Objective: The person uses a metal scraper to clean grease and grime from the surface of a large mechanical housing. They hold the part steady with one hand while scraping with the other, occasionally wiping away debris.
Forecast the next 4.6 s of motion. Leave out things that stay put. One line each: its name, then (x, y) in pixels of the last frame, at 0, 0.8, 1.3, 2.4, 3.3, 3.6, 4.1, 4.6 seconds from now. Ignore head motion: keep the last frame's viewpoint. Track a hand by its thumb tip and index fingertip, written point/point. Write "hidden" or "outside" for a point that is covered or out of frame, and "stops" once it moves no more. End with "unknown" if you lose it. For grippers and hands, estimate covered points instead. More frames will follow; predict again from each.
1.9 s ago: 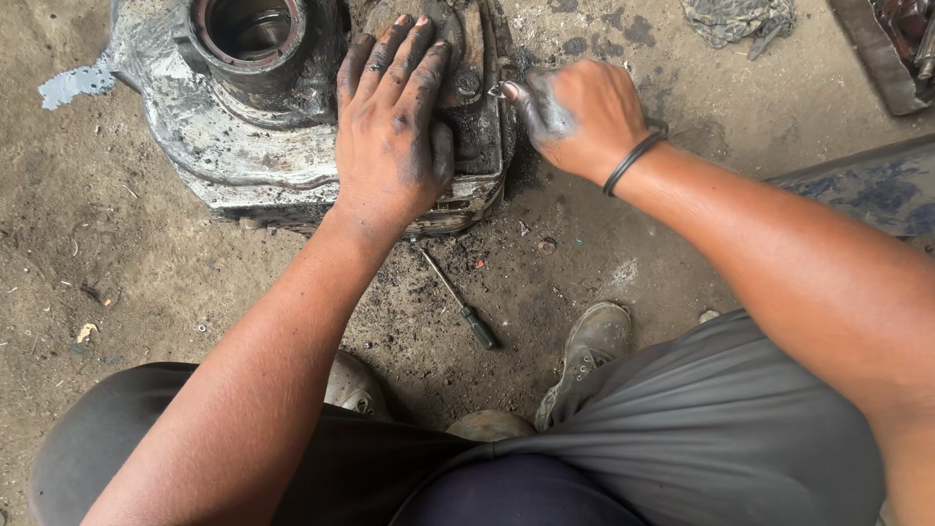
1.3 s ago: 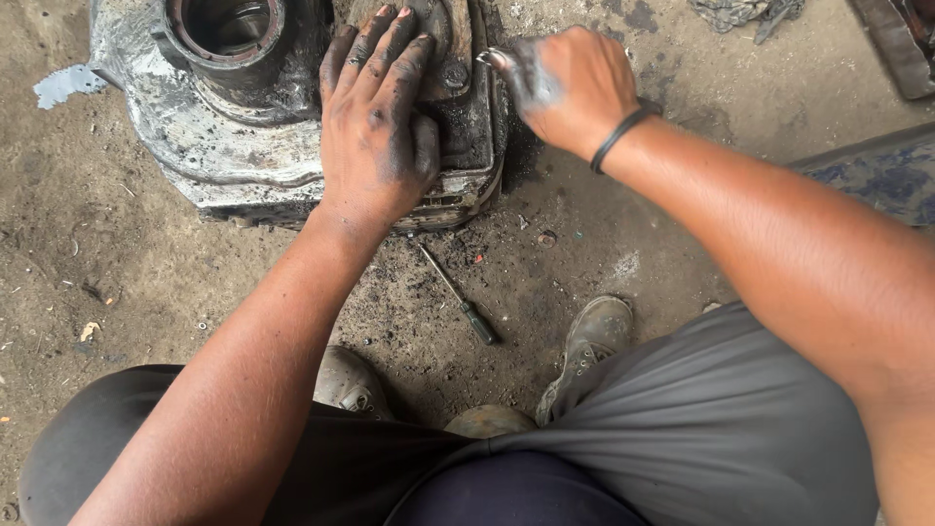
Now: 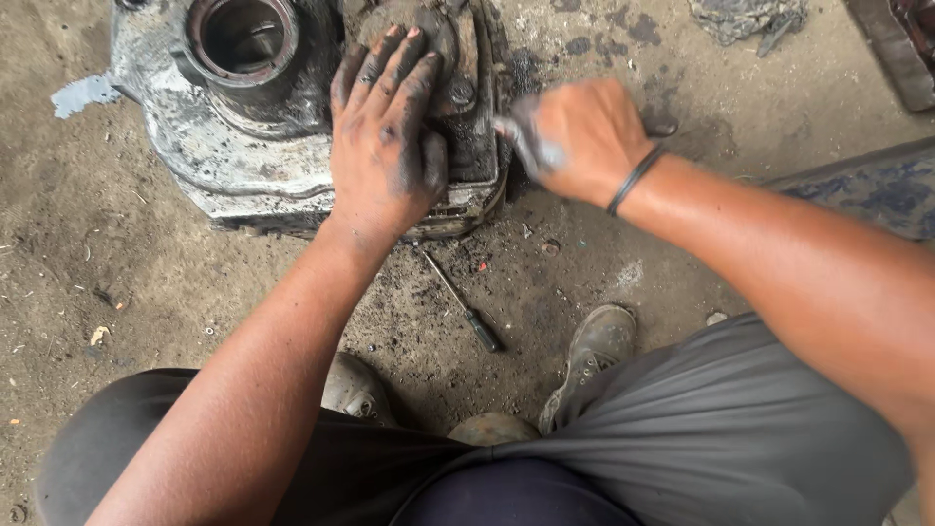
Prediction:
metal scraper knife with dark handle: (581, 124) (584, 83) (582, 104) (578, 73) (574, 104) (574, 58) (564, 46) (588, 72)
right hand: (512, 101)/(536, 117) (516, 79)/(547, 99) (514, 100)/(549, 110) (553, 76)/(543, 66) (521, 91)/(534, 107) (521, 62)/(534, 74) (537, 49)/(528, 33) (527, 69)/(533, 71)

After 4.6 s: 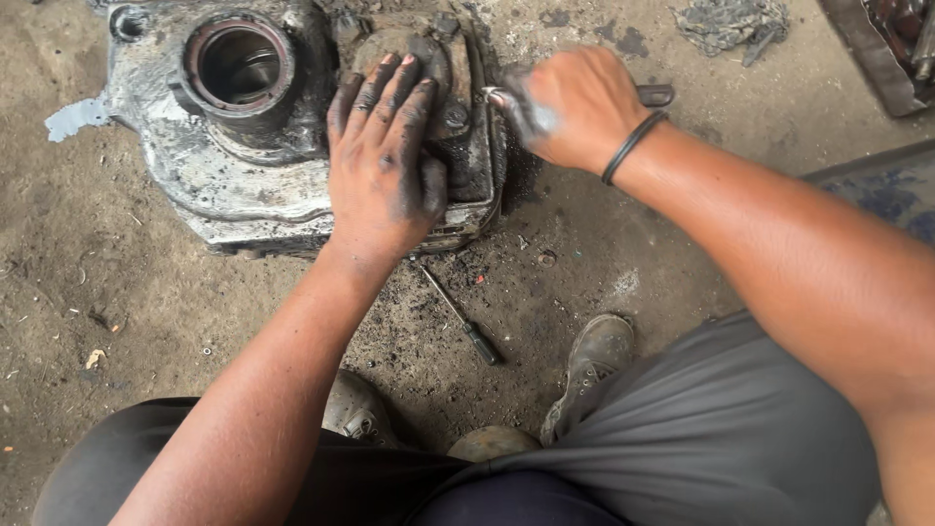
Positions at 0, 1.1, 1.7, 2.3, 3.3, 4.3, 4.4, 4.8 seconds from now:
metal scraper knife with dark handle: (574, 94) (583, 67) (583, 65) (583, 114) (569, 100) (579, 110) (590, 140) (577, 121)
right hand: (515, 92)/(521, 94) (522, 70)/(555, 85) (519, 58)/(544, 70) (519, 95)/(545, 98) (523, 91)/(537, 106) (518, 118)/(553, 134) (520, 143)/(544, 150) (520, 136)/(543, 136)

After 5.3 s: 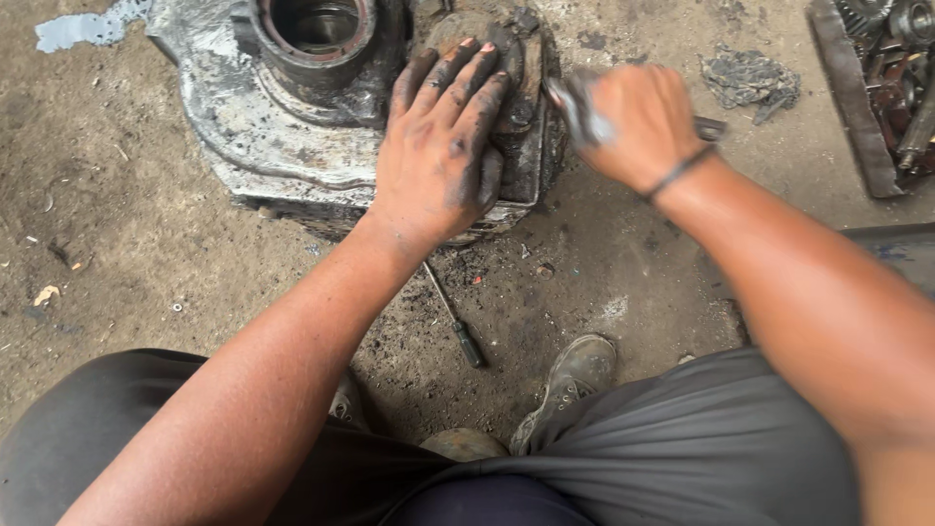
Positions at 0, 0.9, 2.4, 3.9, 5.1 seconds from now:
metal scraper knife with dark handle: (631, 107) (636, 162) (617, 122) (574, 137) (565, 119)
left hand: (486, 152)/(498, 75) (484, 151)/(504, 82) (492, 145)/(500, 83) (463, 139)/(481, 68) (465, 142)/(478, 62)
right hand: (578, 84)/(590, 97) (567, 151)/(591, 159) (582, 129)/(589, 137) (542, 138)/(550, 145) (549, 127)/(538, 108)

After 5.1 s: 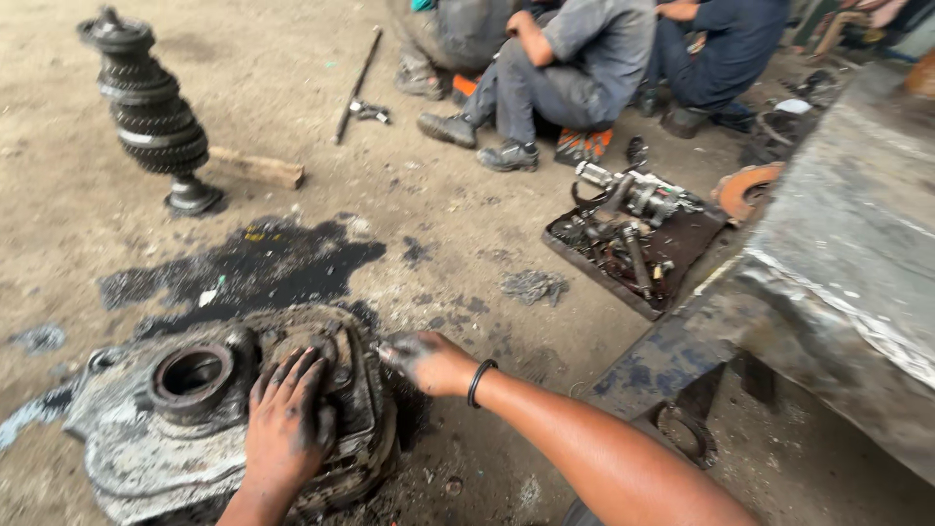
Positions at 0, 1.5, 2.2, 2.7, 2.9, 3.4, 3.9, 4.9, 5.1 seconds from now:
metal scraper knife with dark handle: (411, 358) (419, 321) (393, 325) (436, 340) (467, 340) (442, 367) (429, 360) (428, 356) (435, 344)
left hand: (327, 408)/(318, 358) (303, 403)/(295, 400) (330, 461)/(345, 449) (377, 418)/(381, 372) (380, 417)/(378, 387) (361, 434)/(364, 413) (356, 430)/(387, 403) (404, 474)/(398, 450) (397, 446)/(396, 414)
right hand: (401, 368)/(391, 358) (416, 342)/(428, 330) (396, 355)/(407, 332) (431, 359)/(437, 341) (462, 359)/(473, 343) (440, 385)/(453, 369) (429, 381)/(442, 367) (433, 373)/(446, 359) (465, 356)/(448, 343)

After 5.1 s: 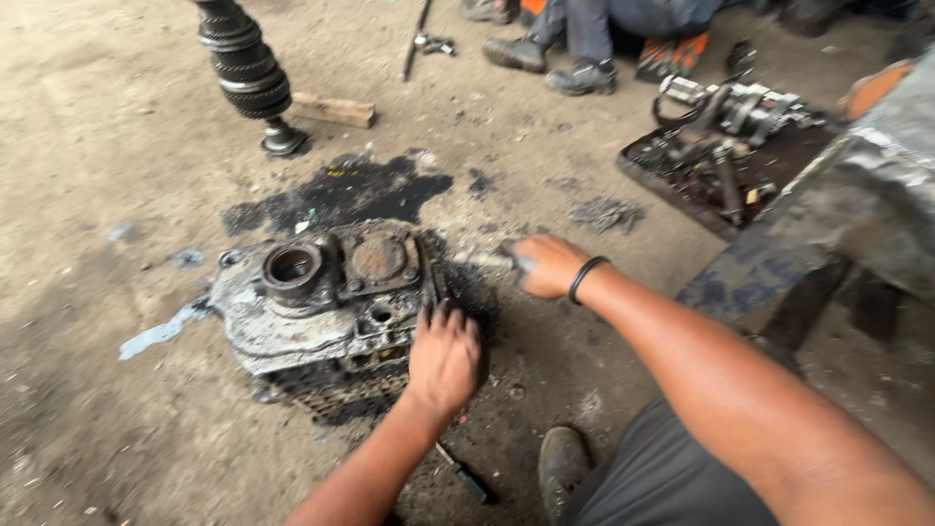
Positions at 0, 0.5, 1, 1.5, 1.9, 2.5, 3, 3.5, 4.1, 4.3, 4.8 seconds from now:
metal scraper knife with dark handle: (503, 260) (493, 259) (486, 262) (454, 233) (458, 248) (455, 234) (478, 255) (454, 241) (500, 269) (497, 257) (503, 282)
left hand: (468, 346)/(467, 320) (396, 246)/(383, 245) (393, 249)/(382, 235) (401, 243)/(392, 221) (402, 252)/(391, 230) (401, 256)/(390, 229) (402, 256)/(388, 233) (399, 256)/(387, 235) (400, 263)/(382, 239) (396, 260)/(383, 242) (396, 261)/(383, 247)
right hand: (531, 271)/(516, 259) (518, 270)/(516, 263) (489, 268)/(467, 240) (438, 229)/(458, 230) (450, 240)/(459, 249) (441, 226)/(457, 235) (479, 247)/(478, 253) (459, 247)/(467, 248) (497, 276)/(500, 278) (490, 257)/(500, 268) (494, 273)/(509, 285)

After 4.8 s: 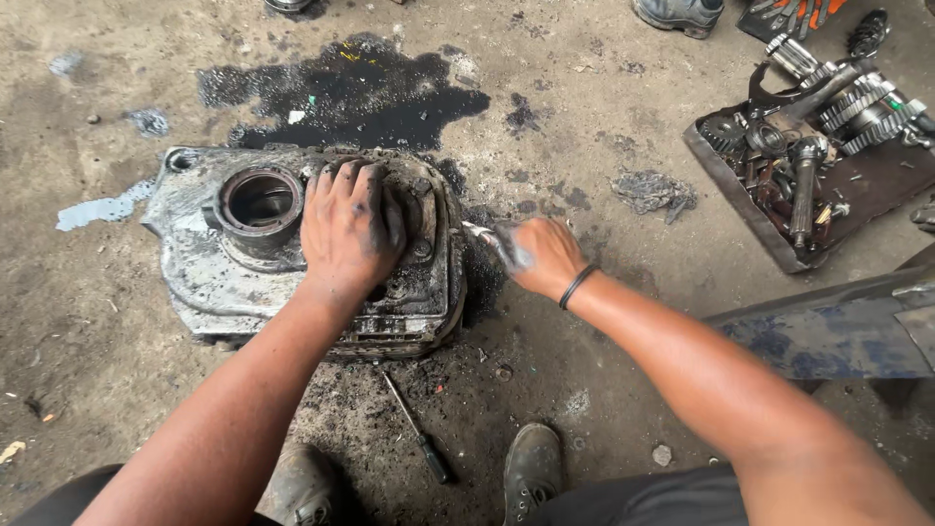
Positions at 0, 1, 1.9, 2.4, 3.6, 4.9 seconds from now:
metal scraper knife with dark handle: (508, 244) (512, 231) (511, 224) (508, 204) (516, 188) (518, 186)
right hand: (502, 232)/(514, 248) (475, 218)/(475, 214) (469, 214)/(475, 217) (486, 204)/(496, 216) (470, 175)/(490, 198) (460, 170)/(469, 182)

